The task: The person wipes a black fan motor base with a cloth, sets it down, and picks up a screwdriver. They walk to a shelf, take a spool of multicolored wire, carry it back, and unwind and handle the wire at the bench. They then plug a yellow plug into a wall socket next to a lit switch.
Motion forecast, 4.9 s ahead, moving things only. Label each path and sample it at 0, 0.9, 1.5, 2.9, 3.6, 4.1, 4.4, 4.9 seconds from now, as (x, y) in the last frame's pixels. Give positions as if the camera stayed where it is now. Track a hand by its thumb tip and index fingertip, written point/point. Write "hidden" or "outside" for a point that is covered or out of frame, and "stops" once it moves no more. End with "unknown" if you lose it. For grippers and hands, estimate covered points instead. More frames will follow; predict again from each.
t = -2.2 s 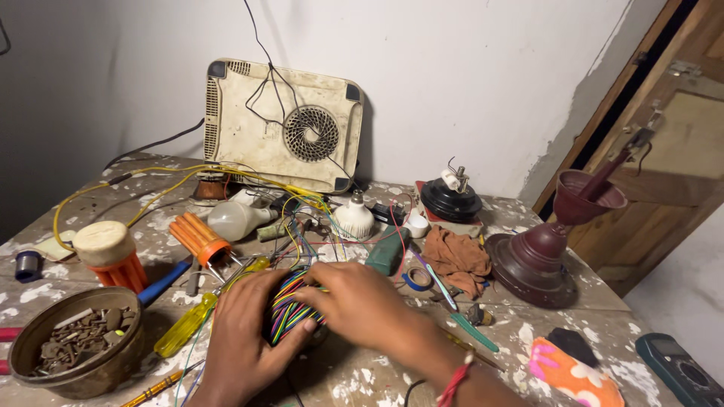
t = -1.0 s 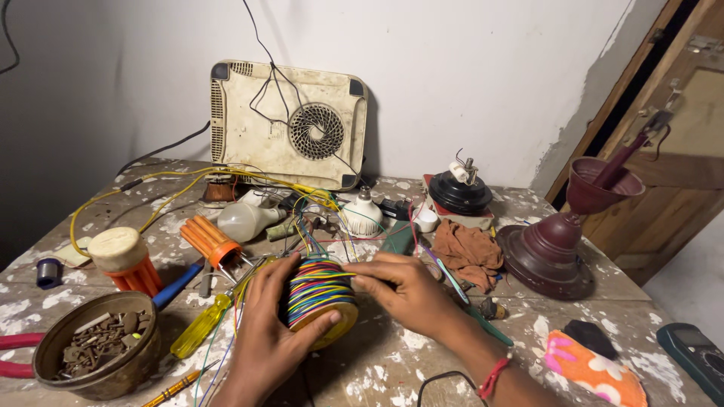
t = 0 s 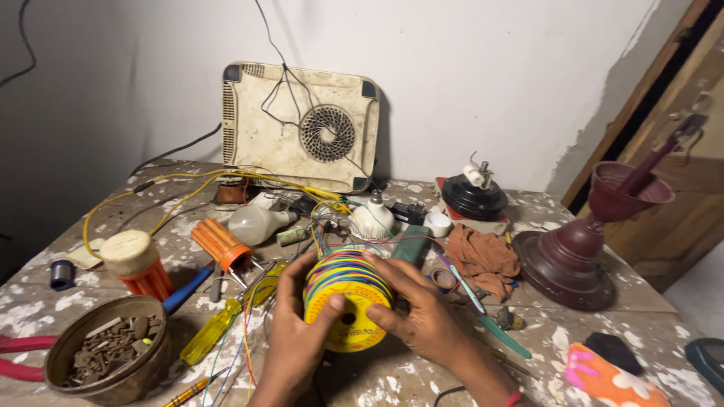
yellow spool of multicolored wire: (347, 300) (367, 319) (380, 309) (382, 294) (385, 304) (392, 311) (387, 311) (366, 307)
left hand: (342, 297)/(315, 257) (363, 323)/(335, 279) (339, 304)/(343, 283) (369, 308)/(340, 283) (385, 342)/(348, 269) (389, 342)/(371, 278) (380, 340)/(360, 281) (356, 330)/(338, 283)
right hand: (367, 315)/(366, 255) (382, 346)/(390, 285) (411, 311)/(409, 281) (383, 307)/(417, 269) (434, 254)/(430, 255) (430, 214)/(431, 213) (446, 226)/(447, 226) (422, 292)/(419, 285)

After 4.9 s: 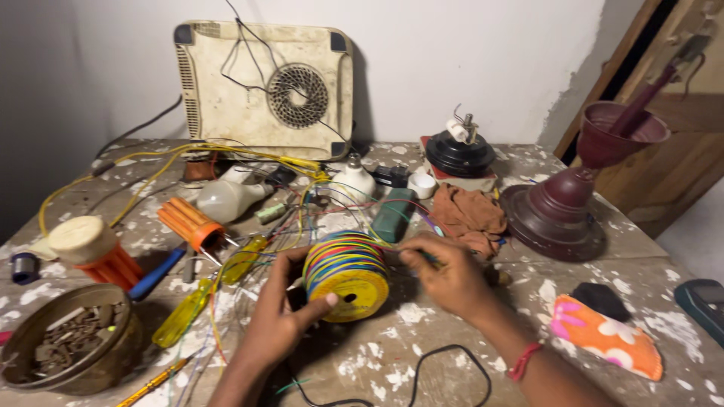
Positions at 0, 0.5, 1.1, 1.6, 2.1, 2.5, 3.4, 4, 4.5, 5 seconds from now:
yellow spool of multicolored wire: (346, 276) (335, 269) (340, 234) (328, 250) (322, 244) (280, 232) (241, 223) (273, 231) (338, 285) (335, 277)
left hand: (336, 300)/(316, 254) (315, 279)/(300, 248) (333, 273)/(297, 210) (335, 245)/(298, 196) (303, 228)/(302, 207) (252, 221)/(261, 201) (180, 218)/(230, 196) (198, 223)/(261, 201) (289, 260)/(327, 231) (285, 249)/(325, 228)
right hand: (403, 257)/(401, 250) (359, 295)/(375, 232) (354, 283)/(342, 200) (352, 296)/(325, 227) (339, 292)/(321, 184) (406, 201)/(403, 191) (421, 136)/(437, 132) (372, 209)/(379, 215) (358, 248)/(357, 236) (357, 232)/(370, 225)

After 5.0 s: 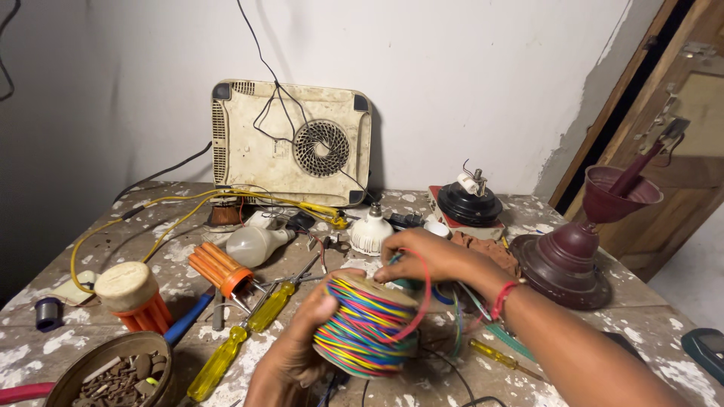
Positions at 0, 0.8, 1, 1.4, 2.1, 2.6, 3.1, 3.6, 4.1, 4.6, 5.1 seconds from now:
yellow spool of multicolored wire: (365, 324) (313, 274) (305, 272) (309, 279) (349, 279) (329, 276) (321, 280) (349, 307) (341, 308) (345, 305) (345, 299)
left hand: (329, 298)/(357, 276) (266, 259)/(300, 247) (255, 258)/(289, 246) (262, 257)/(297, 253) (318, 264)/(305, 262) (354, 279)/(303, 246) (287, 260)/(300, 259) (329, 274)/(337, 284) (306, 271)/(321, 288) (316, 284)/(299, 272) (372, 311)/(320, 268)
right hand: (382, 279)/(393, 272) (362, 299)/(355, 218) (345, 272)/(338, 231) (347, 298)/(346, 238) (350, 321)/(382, 256) (351, 312)/(367, 254) (365, 297)/(360, 269) (385, 318)/(383, 284) (375, 330)/(383, 307) (375, 329)/(382, 309) (378, 327)/(385, 302)

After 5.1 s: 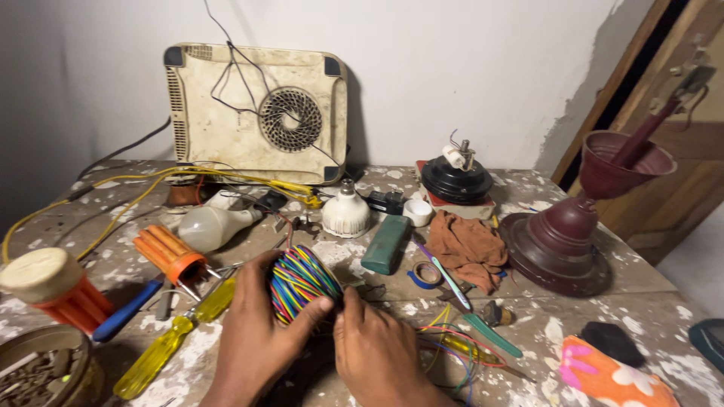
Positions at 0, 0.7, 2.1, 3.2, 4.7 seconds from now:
yellow spool of multicolored wire: (302, 286) (280, 276) (318, 306) (307, 238) (265, 245)
left hand: (327, 300)/(272, 253) (278, 265)/(248, 252) (292, 282)/(321, 257) (326, 270)/(280, 189) (251, 219)/(258, 219)
right hand: (340, 316)/(352, 289) (332, 318)/(334, 278) (346, 250)/(348, 242) (348, 190)/(362, 211) (289, 256)/(298, 248)

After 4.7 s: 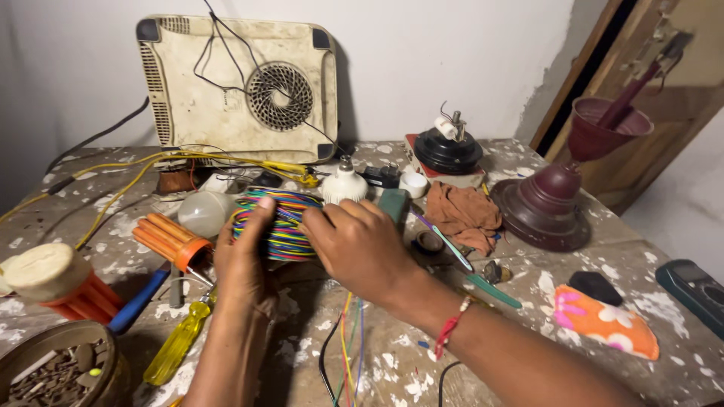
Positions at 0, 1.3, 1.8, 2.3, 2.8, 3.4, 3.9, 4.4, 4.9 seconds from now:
yellow spool of multicolored wire: (278, 225) (327, 258) (329, 261) (327, 260) (325, 258) (321, 255) (315, 253) (305, 244) (259, 224)
left hand: (262, 200)/(263, 200) (346, 236)/(302, 221) (337, 231)/(300, 222) (331, 227)/(297, 222) (328, 225)/(294, 221) (321, 219)/(287, 221) (308, 216)/(288, 224) (272, 205)/(285, 218) (200, 201)/(256, 199)
right hand: (306, 233)/(314, 224) (334, 305)/(349, 243) (370, 276)/(362, 245) (409, 235)/(400, 253) (466, 210)/(478, 236) (491, 194)/(478, 190) (437, 222)/(471, 195) (344, 259)/(344, 254) (378, 224)/(379, 256)

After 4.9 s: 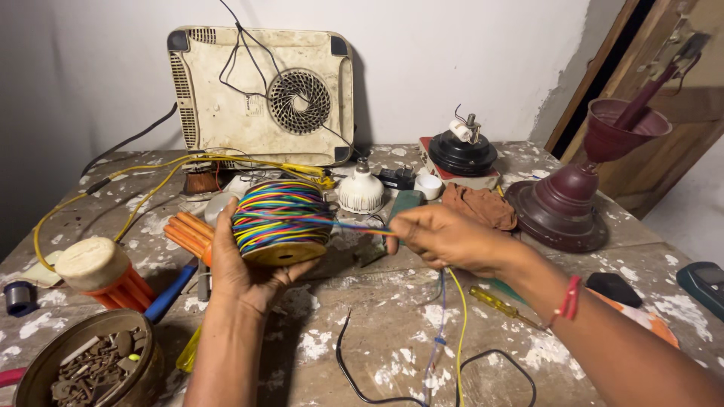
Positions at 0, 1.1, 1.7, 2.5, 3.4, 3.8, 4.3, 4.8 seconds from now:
yellow spool of multicolored wire: (282, 223) (331, 251) (339, 264) (329, 261) (307, 245) (370, 295) (332, 252) (317, 245)
left hand: (227, 200)/(277, 199) (276, 215)/(294, 224) (308, 216)/(298, 248) (336, 229)/(301, 231) (252, 204)/(300, 209) (362, 252)/(371, 247) (306, 210)/(315, 228) (286, 207)/(305, 213)
right hand: (396, 223)/(395, 254) (383, 245)/(376, 227) (368, 245)/(373, 233) (364, 253)/(362, 234) (392, 249)/(395, 251) (350, 224)/(361, 206) (339, 216)/(345, 210) (347, 255)/(348, 244)

